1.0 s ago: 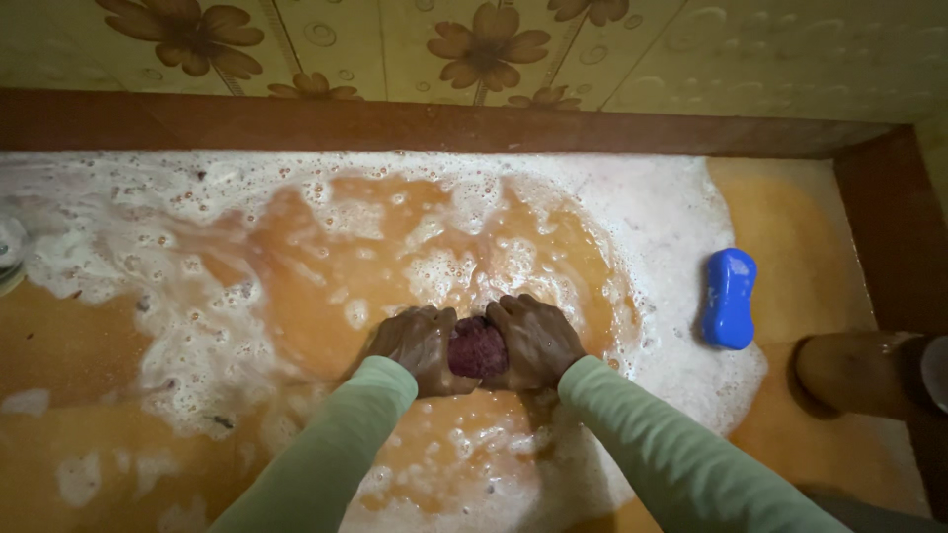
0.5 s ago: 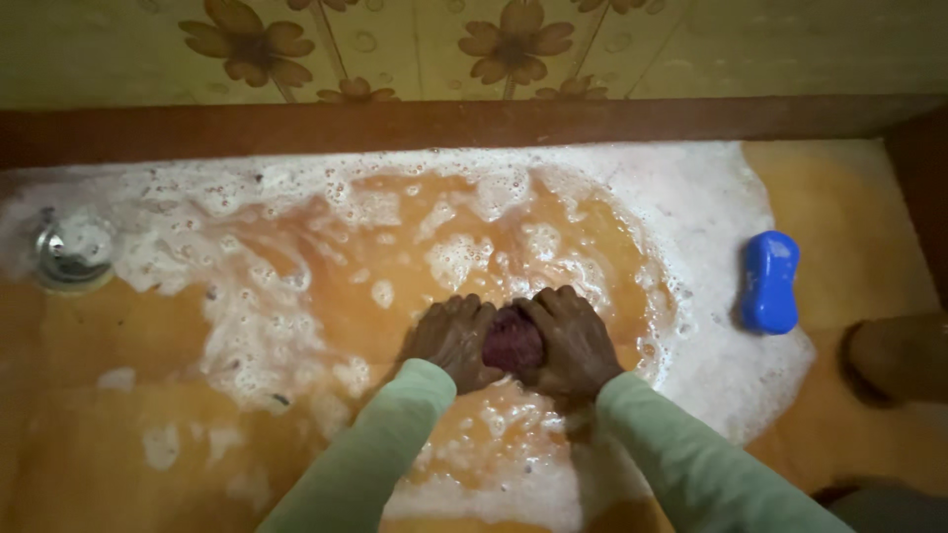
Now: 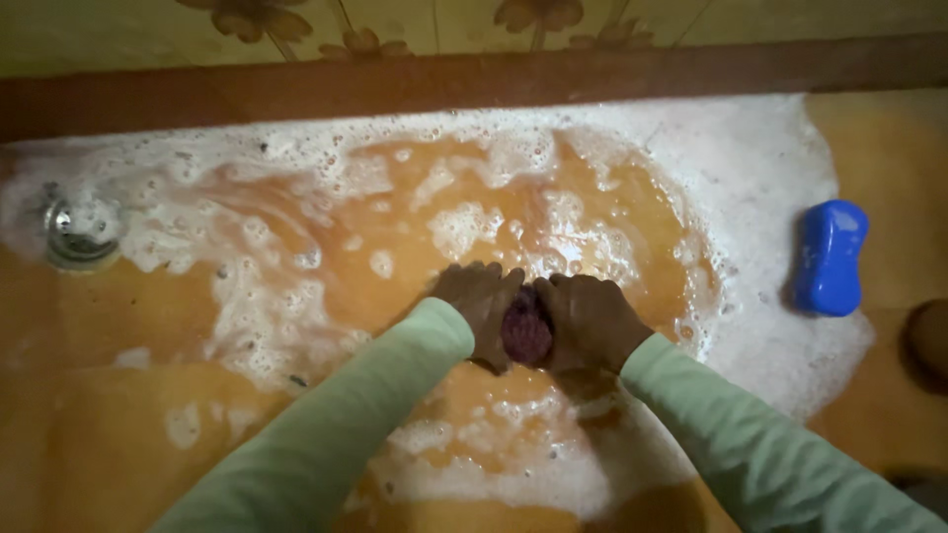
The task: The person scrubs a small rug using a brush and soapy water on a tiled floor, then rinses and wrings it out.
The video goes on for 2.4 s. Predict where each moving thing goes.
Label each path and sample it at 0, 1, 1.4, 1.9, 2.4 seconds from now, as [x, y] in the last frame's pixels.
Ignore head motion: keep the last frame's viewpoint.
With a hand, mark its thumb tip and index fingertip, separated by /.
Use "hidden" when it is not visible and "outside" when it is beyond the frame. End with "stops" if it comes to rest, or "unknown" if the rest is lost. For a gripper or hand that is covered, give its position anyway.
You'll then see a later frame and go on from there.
small maroon rug: [526, 327] [524, 311] [529, 294] [531, 305] [535, 265]
left hand: [504, 364]/[511, 285] [528, 346]/[499, 270] [537, 254]/[519, 207] [524, 243]/[505, 231] [557, 245]/[532, 213]
right hand: [534, 362]/[540, 305] [538, 345]/[546, 285] [515, 342]/[519, 295] [515, 341]/[516, 309] [529, 343]/[546, 264]

